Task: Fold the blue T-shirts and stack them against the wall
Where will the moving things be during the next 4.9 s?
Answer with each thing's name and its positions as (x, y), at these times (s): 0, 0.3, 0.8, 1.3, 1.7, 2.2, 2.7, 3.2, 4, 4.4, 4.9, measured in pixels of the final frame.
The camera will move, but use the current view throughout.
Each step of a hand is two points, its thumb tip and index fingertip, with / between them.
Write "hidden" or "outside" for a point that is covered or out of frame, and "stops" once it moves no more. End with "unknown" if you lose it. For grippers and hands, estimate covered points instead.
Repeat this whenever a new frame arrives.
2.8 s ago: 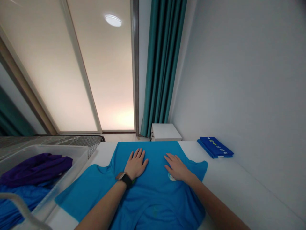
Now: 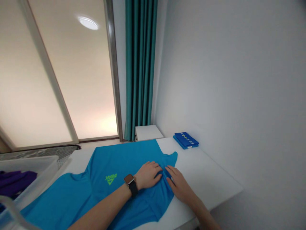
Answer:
left hand: (162, 176)/(162, 174) (160, 175)/(162, 175) (159, 175)/(161, 176) (159, 175)/(161, 176) (159, 175)/(162, 176) (160, 177)/(163, 175) (165, 192)/(171, 179) (167, 201)/(172, 179) (171, 218)/(179, 193) (171, 196)/(177, 182) (172, 183)/(175, 169)
right hand: (167, 177)/(165, 168) (171, 172)/(166, 166) (175, 157)/(175, 154) (172, 155)/(173, 157) (174, 149)/(176, 152) (180, 166)/(177, 163) (184, 151)/(182, 148) (184, 166)/(180, 158) (175, 173)/(175, 163) stops

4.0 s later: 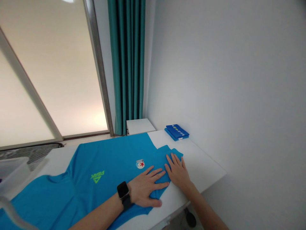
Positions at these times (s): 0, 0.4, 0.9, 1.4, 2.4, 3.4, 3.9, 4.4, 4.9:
left hand: (162, 209)/(170, 185) (162, 188)/(168, 174) (164, 175)/(166, 161) (163, 214)/(175, 190) (154, 176)/(160, 168) (142, 150)/(144, 147) (144, 158)/(147, 153) (143, 157)/(144, 153) (140, 159)/(142, 156)
right hand: (166, 165)/(167, 155) (166, 165)/(168, 155) (166, 165)/(169, 155) (167, 165)/(170, 154) (176, 161)/(179, 155) (145, 170)/(138, 163) (161, 148)/(156, 145) (152, 147)/(151, 147) (151, 146)/(150, 146)

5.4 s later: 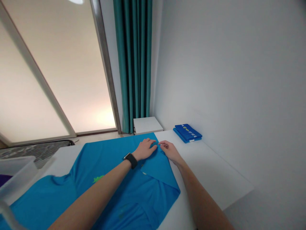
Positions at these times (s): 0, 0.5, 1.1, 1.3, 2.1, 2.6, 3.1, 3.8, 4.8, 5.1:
left hand: (156, 146)/(156, 144) (154, 144)/(154, 142) (145, 155)/(146, 146) (144, 157)/(145, 149) (140, 153)/(141, 150) (139, 157)/(141, 152) (136, 158)/(139, 156) (134, 153)/(136, 151) (132, 154)/(134, 152) (132, 153)/(134, 152)
right hand: (161, 147)/(158, 145) (161, 149)/(158, 147) (161, 149)/(157, 148) (161, 149)/(158, 147) (165, 160)/(160, 157) (171, 191)/(164, 176) (173, 191)/(168, 195) (159, 147)/(160, 150) (158, 144)/(158, 145) (152, 143)/(153, 144)

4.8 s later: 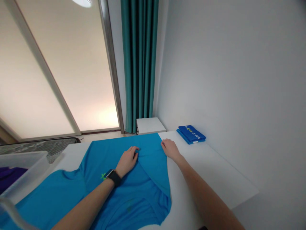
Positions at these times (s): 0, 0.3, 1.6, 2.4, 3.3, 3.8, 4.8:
left hand: (137, 153)/(139, 151) (137, 152)/(139, 151) (136, 152)/(138, 151) (136, 153)/(137, 153) (138, 155)/(139, 154) (149, 177)/(148, 162) (138, 195)/(140, 174)
right hand: (162, 144)/(162, 145) (156, 143)/(157, 144) (165, 145)/(161, 143) (151, 158)/(151, 148) (156, 183)/(152, 168) (156, 188)/(155, 170) (151, 189)/(151, 170)

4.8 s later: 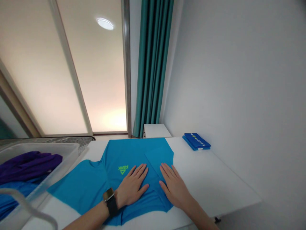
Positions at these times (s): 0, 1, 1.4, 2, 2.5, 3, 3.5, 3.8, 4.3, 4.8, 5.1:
light blue T-shirt with green logo: (139, 170) (139, 173) (139, 173) (140, 172) (139, 171) (140, 172) (139, 172) (137, 174) stops
left hand: (149, 186)/(150, 170) (143, 216)/(150, 185) (144, 219)/(151, 184) (152, 193)/(158, 174) (161, 195)/(166, 177) (156, 195)/(161, 174) (142, 186)/(146, 168) (117, 185)/(124, 171) (86, 177)/(93, 172) (78, 178)/(83, 173) (74, 180)/(83, 173)
right hand: (159, 182)/(159, 167) (153, 203)/(153, 178) (152, 207)/(152, 181) (166, 169)/(165, 160) (167, 164)/(169, 155) (161, 176)/(163, 164) (148, 171)/(149, 160) (133, 177)/(130, 167) (111, 181)/(110, 175) (106, 186)/(100, 188) (106, 186)/(100, 189)

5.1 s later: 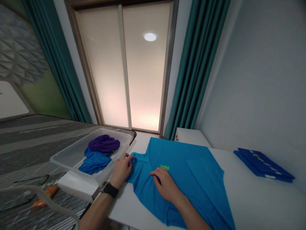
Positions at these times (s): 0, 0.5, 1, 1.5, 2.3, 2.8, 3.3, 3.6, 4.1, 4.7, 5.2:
left hand: (130, 161)/(135, 158) (155, 153)/(159, 149) (141, 150)/(145, 145) (146, 153)/(149, 150) (148, 152)/(151, 150) (146, 152)/(148, 154) (146, 152)/(146, 155) (145, 153)/(146, 155) (145, 152)/(145, 154) (145, 150)/(145, 153) (154, 195)/(149, 192)
right hand: (154, 176)/(149, 176) (161, 167)/(159, 159) (164, 169)/(160, 167) (167, 159)/(169, 154) (174, 164)/(171, 157) (166, 156)/(163, 154) (155, 147)/(155, 149) (157, 153)/(156, 151) (154, 149)/(153, 145) (166, 156)/(165, 151) (170, 159)/(166, 153)

